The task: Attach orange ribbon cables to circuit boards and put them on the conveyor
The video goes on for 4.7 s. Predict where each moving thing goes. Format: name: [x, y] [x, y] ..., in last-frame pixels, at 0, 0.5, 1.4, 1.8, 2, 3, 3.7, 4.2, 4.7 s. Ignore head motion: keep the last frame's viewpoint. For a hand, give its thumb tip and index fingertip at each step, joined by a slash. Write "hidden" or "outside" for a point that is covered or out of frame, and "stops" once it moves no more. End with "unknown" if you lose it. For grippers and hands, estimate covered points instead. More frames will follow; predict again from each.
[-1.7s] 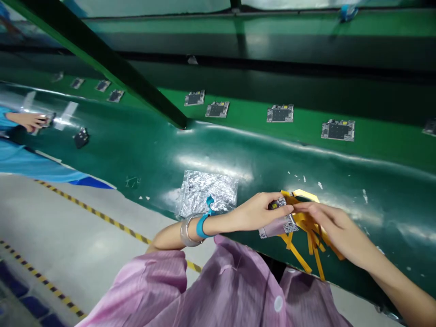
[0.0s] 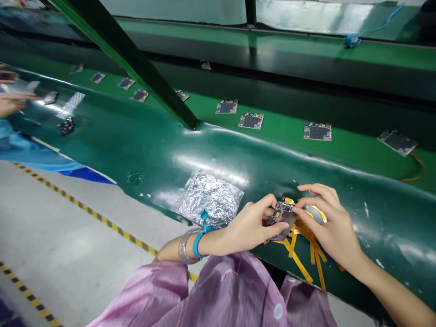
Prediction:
circuit board: [281, 220] [265, 203] [288, 221] [288, 222] [288, 221] [376, 116] stops
circuit board: [317, 132] [317, 132] [317, 132] [317, 132] [317, 132] [379, 147] [310, 220] [296, 225] [261, 201]
orange ribbon cable: hidden hidden [331, 241] [332, 242] [326, 229] [400, 137] stops
left hand: [288, 225]/[274, 217] [272, 182]/[264, 193] [297, 228]/[292, 221] [297, 230]/[291, 222] [297, 228]/[285, 225] [279, 197]/[279, 184] [320, 232]/[321, 211] [301, 236]/[295, 235] [271, 184]/[266, 197]
right hand: [298, 208]/[297, 210] [305, 204]/[303, 199] [305, 228]/[306, 237] [303, 234]/[304, 243] [300, 231]/[301, 241] [369, 144]/[401, 131] [323, 218]/[328, 196] [318, 219]/[319, 222] [303, 228]/[302, 223]

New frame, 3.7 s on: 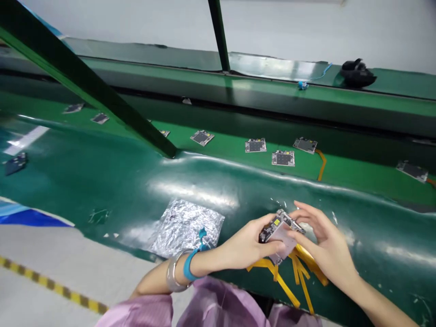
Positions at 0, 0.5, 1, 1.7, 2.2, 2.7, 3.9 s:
circuit board: [281, 235] [269, 238] [234, 217] [237, 226] [250, 236] [253, 238] [288, 149]
circuit board: [255, 145] [255, 145] [255, 145] [255, 145] [255, 145] [255, 145] [315, 157]
orange ribbon cable: hidden hidden hidden [269, 232] [276, 242] [280, 239] [301, 167]
left hand: [289, 245]/[291, 226] [277, 253]/[272, 253] [246, 205]/[243, 218] [258, 225]/[249, 233] [269, 243]/[264, 240] [271, 251]/[268, 246] [254, 211]/[252, 202]
right hand: [292, 232]/[294, 211] [290, 233]/[290, 236] [282, 245]/[281, 240] [277, 238]/[278, 243] [280, 241]/[281, 249] [279, 246]/[280, 253] [308, 153]/[328, 149]

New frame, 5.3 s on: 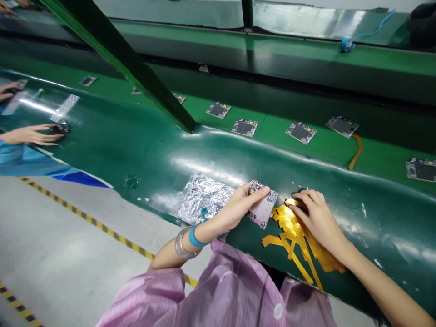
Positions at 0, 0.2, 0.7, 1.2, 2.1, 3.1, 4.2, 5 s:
circuit board: [262, 203] [262, 206] [272, 219] [275, 221] [273, 223] [364, 135] stops
circuit board: [300, 133] [300, 133] [300, 133] [300, 133] [300, 133] hidden [294, 222] [263, 205]
orange ribbon cable: hidden hidden [308, 221] [314, 225] [311, 224] [361, 149] stops
left hand: [270, 186]/[258, 199] [272, 192]/[258, 203] [288, 219]/[284, 213] [289, 225]/[283, 218] [290, 228]/[272, 226] [275, 197]/[273, 187] [294, 234]/[286, 226] [273, 196]/[261, 201]
right hand: [295, 206]/[293, 201] [292, 204]/[291, 204] [297, 220]/[301, 228] [296, 222]/[300, 232] [292, 225]/[294, 234] unknown

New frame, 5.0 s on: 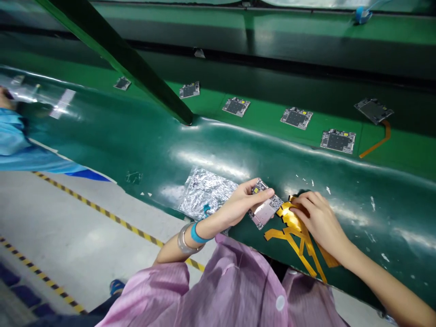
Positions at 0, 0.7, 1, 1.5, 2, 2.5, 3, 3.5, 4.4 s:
circuit board: [264, 203] [276, 218] [275, 220] [275, 219] [277, 220] [281, 221] [280, 219] [320, 138] [413, 96]
circuit board: [338, 141] [338, 141] [338, 141] [338, 141] [338, 141] [338, 141] [338, 141] [338, 141] [342, 213]
orange ribbon cable: [294, 209] [319, 225] [318, 227] [316, 228] [318, 229] [321, 230] [305, 222] [357, 139] [430, 138]
left hand: [276, 192]/[263, 196] [292, 219]/[283, 220] [292, 222]/[283, 223] [292, 223]/[285, 224] [293, 225]/[288, 224] [294, 230]/[279, 229] [295, 220]/[275, 223] [275, 181]/[273, 171] [320, 226]/[314, 186]
right hand: [293, 207]/[292, 207] [302, 218]/[301, 213] [301, 220]/[300, 220] [302, 222]/[301, 222] [301, 225]/[301, 225] [298, 225]/[298, 232] [304, 212]/[293, 217] [336, 145]/[331, 147] [354, 199]/[357, 186]

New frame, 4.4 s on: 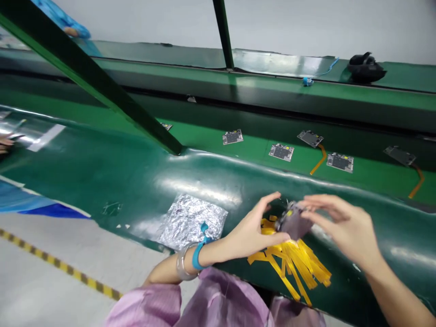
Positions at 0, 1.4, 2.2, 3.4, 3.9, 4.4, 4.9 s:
circuit board: [295, 221] [247, 217] [245, 229] [253, 227] [323, 139] stops
circuit board: [281, 152] [281, 152] [281, 152] [281, 152] [281, 152] [283, 180] [287, 230]
orange ribbon cable: hidden hidden [270, 228] [278, 225] [345, 158] stops
left hand: [286, 237]/[282, 202] [253, 213]/[251, 221] [262, 232]/[254, 239] [268, 219]/[263, 232] [262, 215]/[263, 207] [271, 227]/[272, 220] [282, 237]/[283, 215]
right hand: [308, 210]/[309, 200] [279, 225]/[278, 222] [273, 231]/[272, 236] [272, 234]/[273, 241] [341, 161]/[365, 156] unknown

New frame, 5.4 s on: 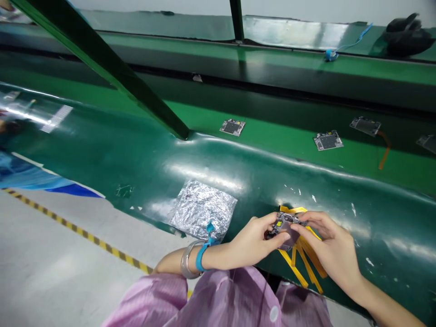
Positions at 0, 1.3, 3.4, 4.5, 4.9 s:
circuit board: [285, 230] [270, 229] [367, 131] stops
circuit board: [328, 141] [328, 141] [421, 157] [274, 209] [255, 206]
orange ribbon cable: hidden [303, 225] [371, 157] stops
left hand: [292, 236]/[290, 233] [282, 227]/[276, 231] [276, 211]/[276, 200] [278, 201]/[275, 207] [264, 191]/[257, 206]
right hand: [294, 226]/[299, 226] [292, 224]/[293, 231] [395, 155]/[406, 153] [304, 217]/[302, 214] [283, 230]/[284, 234]

